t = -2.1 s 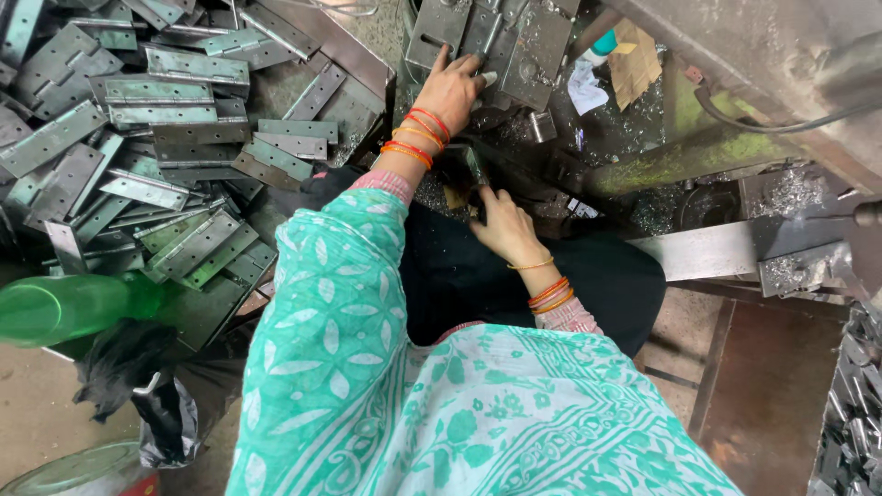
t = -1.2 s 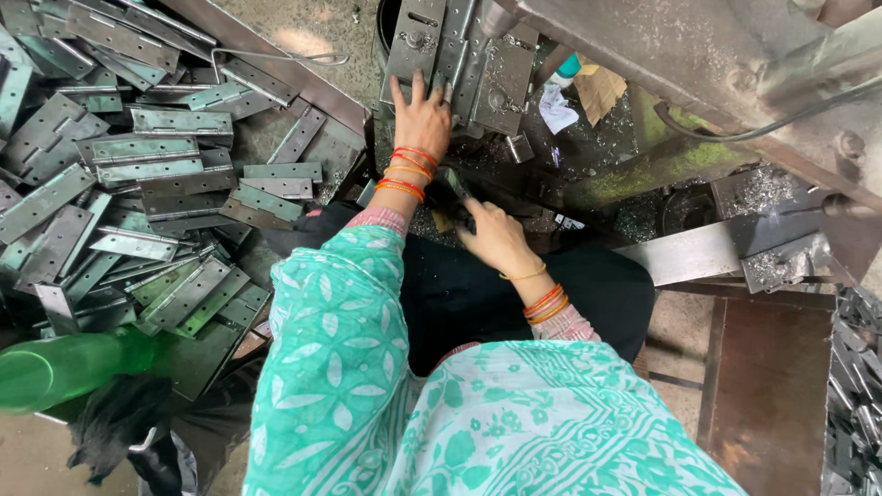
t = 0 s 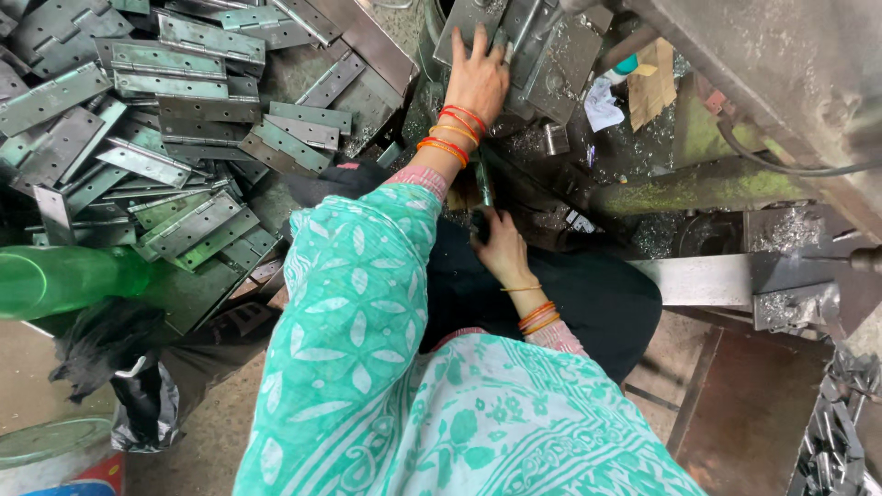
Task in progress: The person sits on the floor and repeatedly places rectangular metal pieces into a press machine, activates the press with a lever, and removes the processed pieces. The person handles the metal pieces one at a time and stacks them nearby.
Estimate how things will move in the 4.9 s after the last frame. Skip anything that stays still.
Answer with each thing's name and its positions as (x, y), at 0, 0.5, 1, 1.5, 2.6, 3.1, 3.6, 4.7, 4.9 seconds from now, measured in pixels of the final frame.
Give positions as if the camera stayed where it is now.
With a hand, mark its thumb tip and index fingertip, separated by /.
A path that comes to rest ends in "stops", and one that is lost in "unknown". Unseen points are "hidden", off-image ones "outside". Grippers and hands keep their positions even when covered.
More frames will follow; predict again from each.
metal crank lever with black grip: (484, 187) (482, 187) (492, 164) (489, 177) (487, 169) (485, 168) (487, 173) (483, 163) (483, 165)
steel hinge piece: (507, 41) (520, 29) (517, 28) (519, 23) (503, 60) (496, 69) (501, 84) (486, 65) (490, 57)
left hand: (500, 72)/(501, 49) (516, 63)/(516, 45) (517, 55)/(514, 41) (520, 46)/(514, 31) (497, 98)/(489, 88) (486, 108)/(485, 88) (484, 100)/(483, 84) (471, 119)/(484, 79) (470, 109)/(487, 67)
right hand: (472, 237)/(480, 205) (470, 234)/(478, 205) (494, 209)/(503, 182) (485, 227)/(493, 195) (482, 214)/(492, 188) (479, 212)/(486, 186) (513, 161)/(548, 134) (486, 203)/(496, 174) (476, 216)/(491, 182)

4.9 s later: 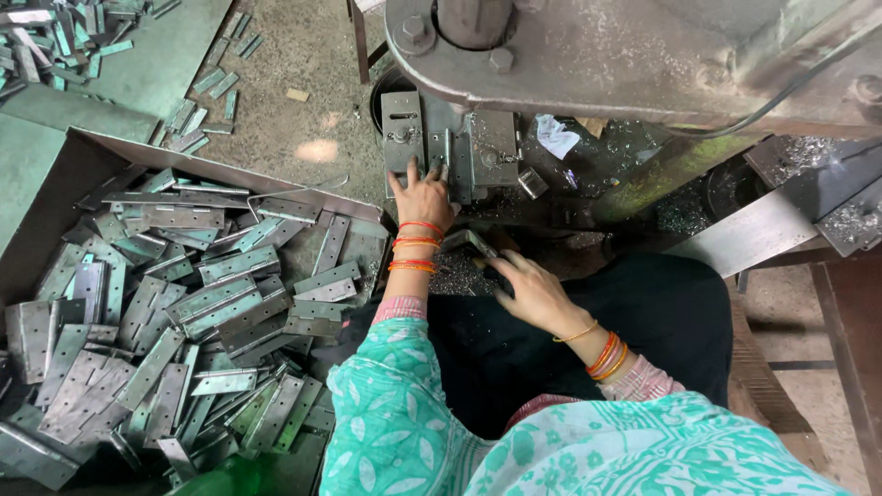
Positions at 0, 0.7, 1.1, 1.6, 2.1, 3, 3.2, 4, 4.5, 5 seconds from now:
left hand: (447, 206)/(443, 169) (442, 196)/(445, 163) (448, 200)/(445, 160) (455, 200)/(449, 157) (456, 200)/(448, 167) (455, 192)/(445, 157) stops
right hand: (495, 293)/(493, 258) (488, 245)/(485, 227) (483, 248)/(482, 224) (494, 311)/(496, 273) (519, 274)/(516, 242) (500, 244)/(491, 220) (496, 244)/(488, 228) stops

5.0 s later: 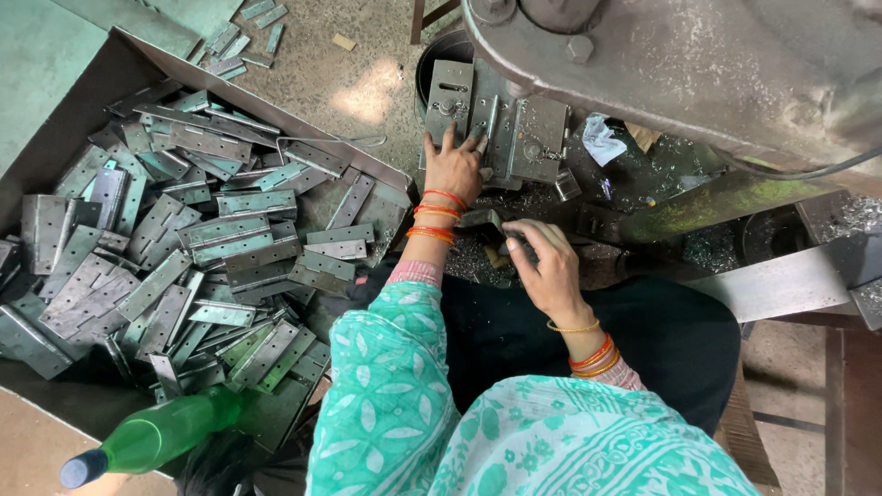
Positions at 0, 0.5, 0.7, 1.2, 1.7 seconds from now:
metal crank lever with black grip: (498, 225) (502, 249) (500, 248) (500, 251) (502, 243)
right hand: (509, 240)/(509, 226) (500, 297)/(511, 259) (509, 286)/(521, 247) (506, 291)/(520, 251) (520, 270)/(535, 223)

